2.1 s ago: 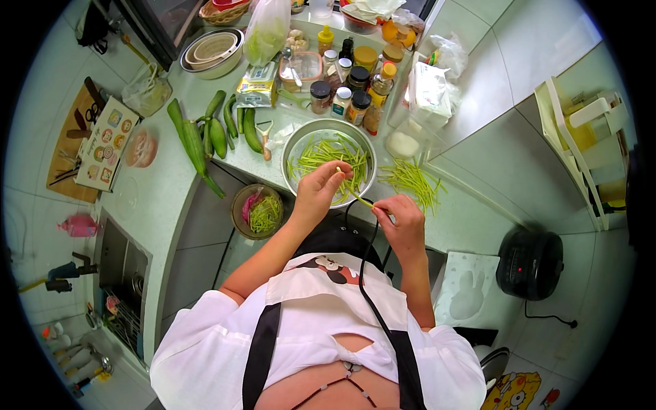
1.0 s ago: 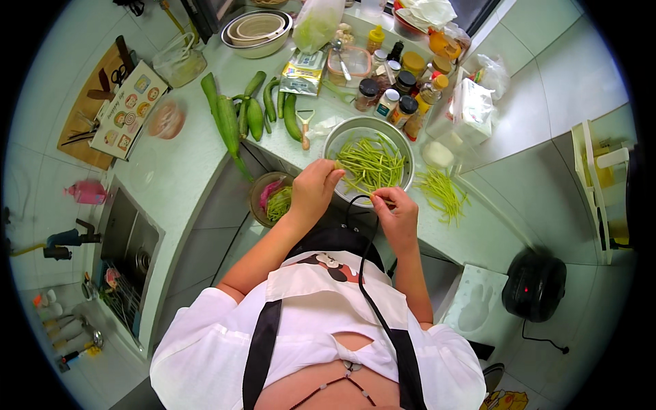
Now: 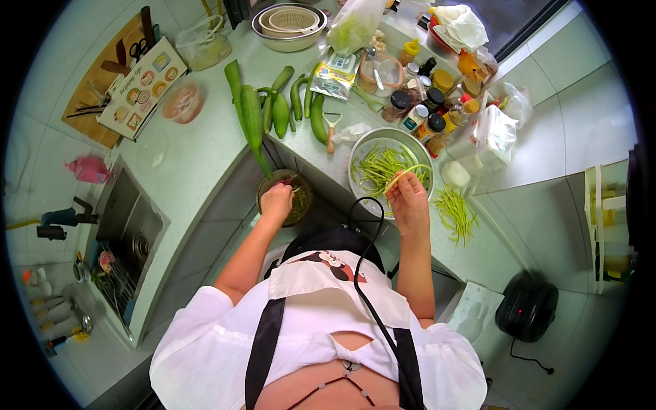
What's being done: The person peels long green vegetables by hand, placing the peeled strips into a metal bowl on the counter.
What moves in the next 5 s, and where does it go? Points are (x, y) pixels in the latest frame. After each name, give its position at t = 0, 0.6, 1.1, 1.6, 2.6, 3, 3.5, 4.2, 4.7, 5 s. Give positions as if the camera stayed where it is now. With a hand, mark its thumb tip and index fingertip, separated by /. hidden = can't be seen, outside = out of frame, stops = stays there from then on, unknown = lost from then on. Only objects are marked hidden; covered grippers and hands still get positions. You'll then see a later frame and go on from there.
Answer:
thin green vegetable stem: (403, 173) (398, 173) (384, 180) (371, 183) (396, 171) hidden hidden hidden hidden hidden
thin green vegetable stem: hidden hidden hidden hidden hidden hidden hidden hidden (482, 209) (467, 217)
left hand: (293, 194)/(289, 193) (349, 185)/(352, 175) (360, 193)/(361, 187) (341, 188)/(340, 185) (313, 186)/(313, 181) (282, 189)/(283, 184) (313, 170)/(314, 165) (370, 188)/(373, 183) (405, 195)/(409, 190) (433, 200)/(442, 190)
right hand: (403, 177)/(398, 174) (391, 180)/(387, 176) (383, 185)/(381, 178) (374, 184)/(378, 176) (398, 182)/(399, 177) (411, 187)/(411, 181) (431, 232)/(429, 225) (443, 202)/(445, 199) (492, 211)/(489, 207) (463, 217)/(463, 215)

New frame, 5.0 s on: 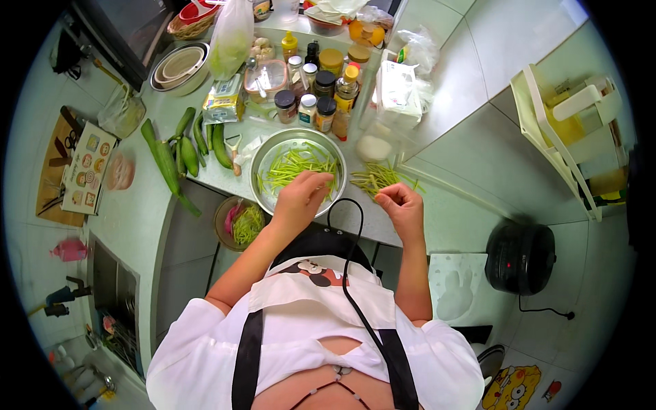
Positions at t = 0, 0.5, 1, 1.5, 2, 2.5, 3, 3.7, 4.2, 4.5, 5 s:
thin green vegetable stem: (383, 193) (344, 190) (332, 191) (327, 194) (313, 194) (222, 210) (221, 217) hidden hidden hidden hidden
thin green vegetable stem: hidden hidden hidden hidden hidden hidden hidden hidden hidden (393, 191) (349, 187)
left hand: (328, 191)/(331, 177) (319, 189)/(321, 179) (318, 191)/(319, 166) (317, 196)/(318, 178) (299, 199)/(299, 191) (218, 217)/(217, 217) (219, 222)/(213, 219) (243, 194)/(240, 193) (263, 195)/(261, 192) (283, 195)/(281, 191) (311, 186)/(313, 173)
right hand: (377, 195)/(379, 192) (359, 197)/(360, 195) (349, 200)/(351, 195) (339, 201)/(341, 197) (333, 197)/(334, 197) (332, 189)/(330, 191) (321, 193)/(319, 194) (364, 214)/(365, 213) (389, 206)/(392, 203) (395, 199)/(399, 198) (375, 199)/(379, 195)

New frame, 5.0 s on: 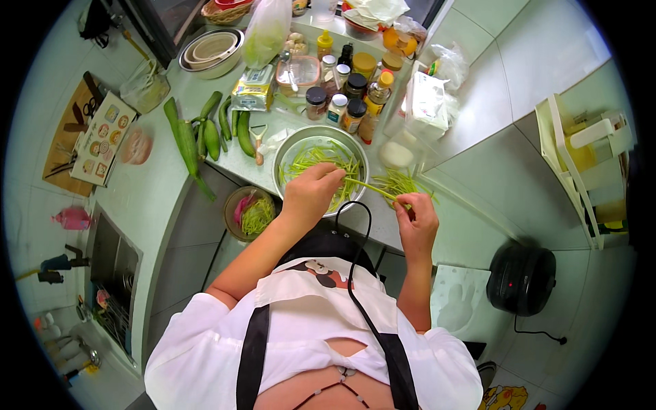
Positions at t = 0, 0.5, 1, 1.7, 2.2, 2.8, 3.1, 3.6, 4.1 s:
thin green vegetable stem: (375, 189) (346, 190) (339, 190) (346, 186) (355, 190) (370, 180) (363, 180) (344, 193) (311, 206)
left hand: (338, 183)/(342, 171) (334, 183)/(329, 162) (330, 187)/(327, 154) (330, 179)/(336, 171) (336, 192)/(341, 182) (325, 189)/(328, 181) (324, 197)/(326, 189) (308, 175)/(313, 179) (282, 161)/(291, 164)
right hand: (397, 204)/(402, 200) (363, 204)/(367, 202) (357, 204)/(363, 201) (359, 201)/(364, 196) (359, 195)/(364, 189) (367, 180)/(369, 175) (360, 181)/(363, 181) (347, 196)/(347, 194) (316, 212)/(317, 207)

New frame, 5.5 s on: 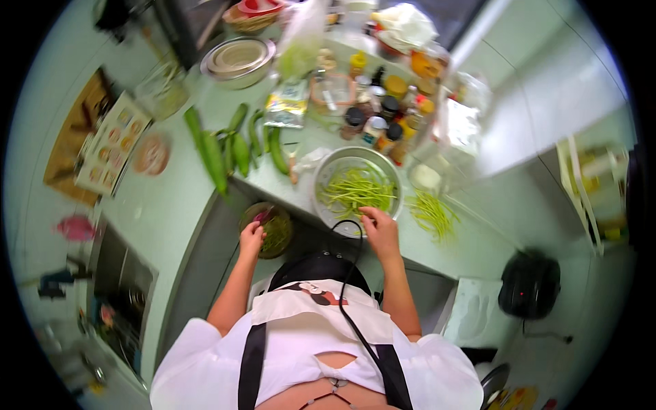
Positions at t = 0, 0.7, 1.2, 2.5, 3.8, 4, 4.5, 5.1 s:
thin green vegetable stem: hidden hidden hidden (438, 204) (288, 210) (266, 215) (247, 218) (240, 212)
thin green vegetable stem: hidden hidden hidden (437, 208) (293, 211) (270, 219) (262, 214) (266, 213)
left hand: (260, 226)/(261, 223) (338, 204)/(342, 202) (363, 219)/(365, 215) (331, 231)/(335, 224) (278, 242)/(283, 235) (250, 244)/(256, 241) (229, 242)/(235, 239) (224, 237)/(229, 230)
right hand: (365, 218)/(364, 211) (416, 230)/(417, 227) (420, 213)/(423, 210) (439, 201)/(436, 204) (296, 206)/(291, 201) (273, 212)/(267, 208) (258, 223)/(256, 219) (263, 226)/(264, 219)

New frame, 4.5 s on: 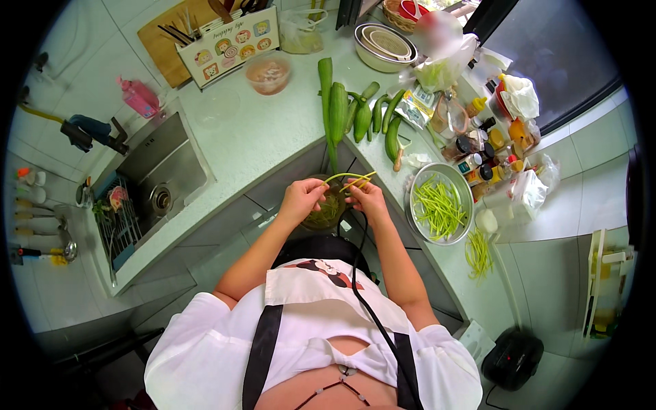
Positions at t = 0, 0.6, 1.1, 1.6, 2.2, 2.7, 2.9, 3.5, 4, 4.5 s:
thin green vegetable stem: (347, 175) (348, 166) (340, 167) (363, 171) (369, 193) (363, 197) (374, 194) (404, 196) (408, 201) (403, 201)
left hand: (324, 187)/(327, 187) (321, 179)/(326, 176) (326, 179)/(331, 178) (341, 171)/(348, 174) (368, 180)/(377, 173) (357, 184)/(356, 189) (361, 196)/(353, 196) (337, 208)/(327, 204) (340, 200)/(331, 197) (380, 208)/(382, 205)
right hand: (352, 186)/(349, 182) (352, 191)/(353, 186) (358, 183)/(360, 178) (372, 188)/(373, 184) (372, 203)/(376, 202) (367, 209)/(372, 205) (376, 208)/(380, 204) (408, 194)/(403, 192) (409, 201)/(405, 199) (400, 204)/(397, 199)

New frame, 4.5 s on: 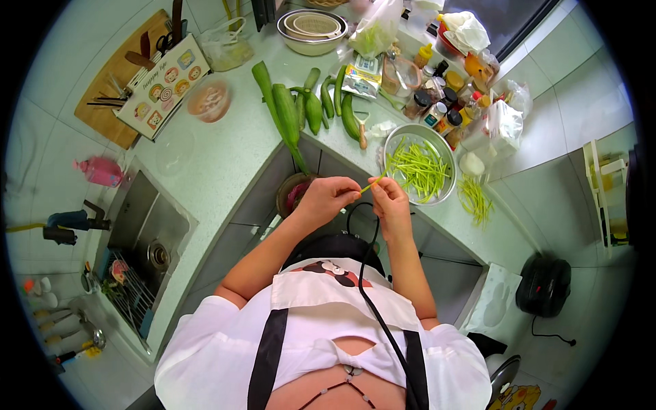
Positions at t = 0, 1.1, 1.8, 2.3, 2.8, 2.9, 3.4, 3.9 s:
thin green vegetable stem: (377, 180) (354, 183) (347, 189) (351, 189) (366, 180) (372, 180) (419, 181) hidden
left hand: (356, 195)/(358, 191) (344, 177)/(342, 168) (343, 178)/(343, 178) (341, 183)/(340, 185) (343, 203)/(342, 196) (336, 205)/(335, 200) (306, 190)/(306, 181) (362, 183)/(363, 177)
right hand: (375, 184)/(371, 179) (361, 196)/(364, 190) (353, 200)/(356, 194) (357, 193)/(360, 190) (368, 184)/(369, 184) (376, 183)/(376, 184) (413, 186)/(419, 180) (446, 224)/(448, 221)

